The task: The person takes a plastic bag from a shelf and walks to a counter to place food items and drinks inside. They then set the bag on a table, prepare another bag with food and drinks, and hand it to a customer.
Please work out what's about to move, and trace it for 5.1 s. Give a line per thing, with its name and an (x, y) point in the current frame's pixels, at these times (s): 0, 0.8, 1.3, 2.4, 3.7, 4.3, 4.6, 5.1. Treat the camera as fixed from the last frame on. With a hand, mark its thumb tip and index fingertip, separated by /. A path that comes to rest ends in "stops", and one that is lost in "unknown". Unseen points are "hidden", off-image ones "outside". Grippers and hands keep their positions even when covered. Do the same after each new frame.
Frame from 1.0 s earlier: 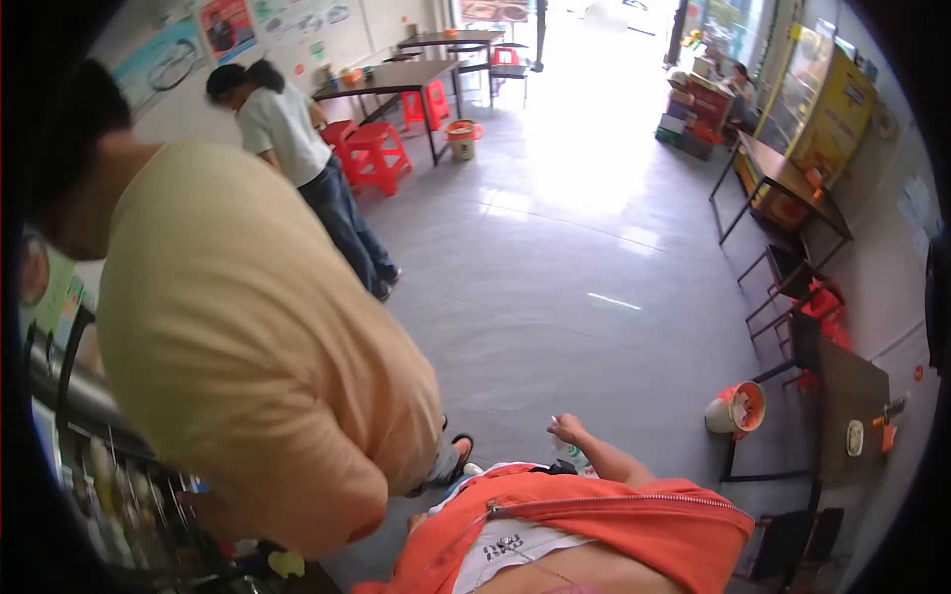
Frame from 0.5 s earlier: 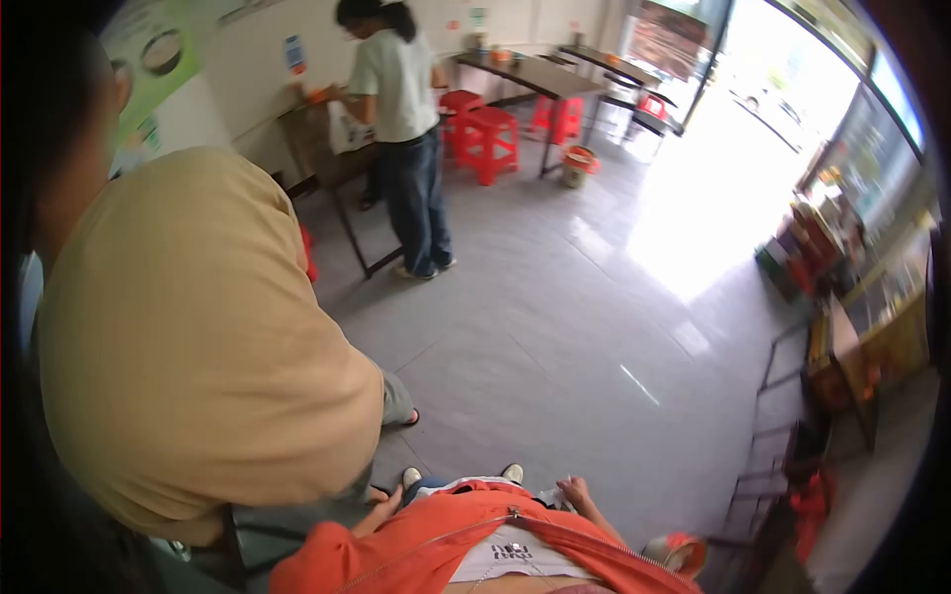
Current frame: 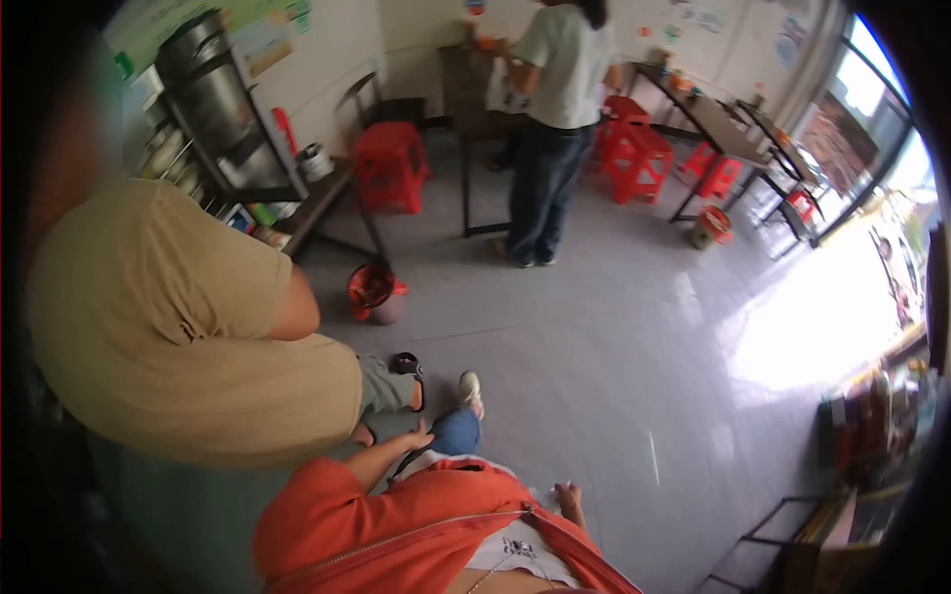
thin white plastic bag with green print: (547, 499) (537, 292) (560, 239) hidden (473, 190) (482, 192) (478, 195) (516, 206)
left hand: (436, 438)/(417, 417) (397, 227)/(400, 230) (320, 101)/(319, 111) (223, 42)/(199, 48) (220, 117)/(198, 133) (215, 178)/(206, 185) (211, 144)/(208, 151) (376, 86)/(377, 86)
right hand: (556, 485)/(557, 487) (538, 281)/(541, 284) (551, 224)/(554, 228) (511, 81)/(507, 80) (485, 181)/(489, 185) (492, 185)/(496, 190) (490, 188)/(494, 192) (529, 213)/(533, 222)

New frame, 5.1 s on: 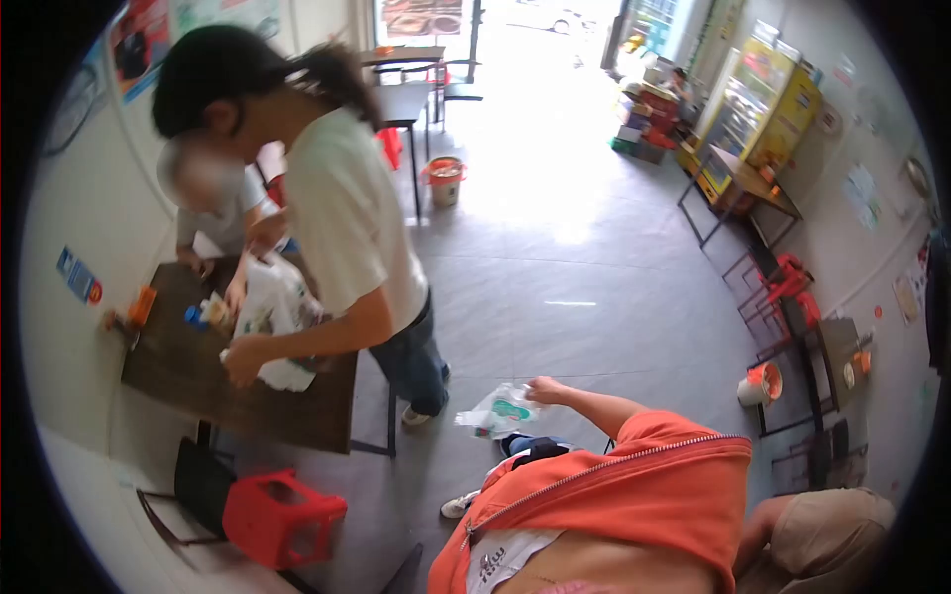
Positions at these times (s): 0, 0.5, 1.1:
thin white plastic bag with green print: (501, 410) (630, 390) (612, 388)
left hand: (236, 562)/(231, 556) (288, 522)/(281, 515) (311, 569)/(305, 560)
right hand: (527, 397)/(530, 395) (622, 365)/(623, 366) (613, 373)/(613, 372)

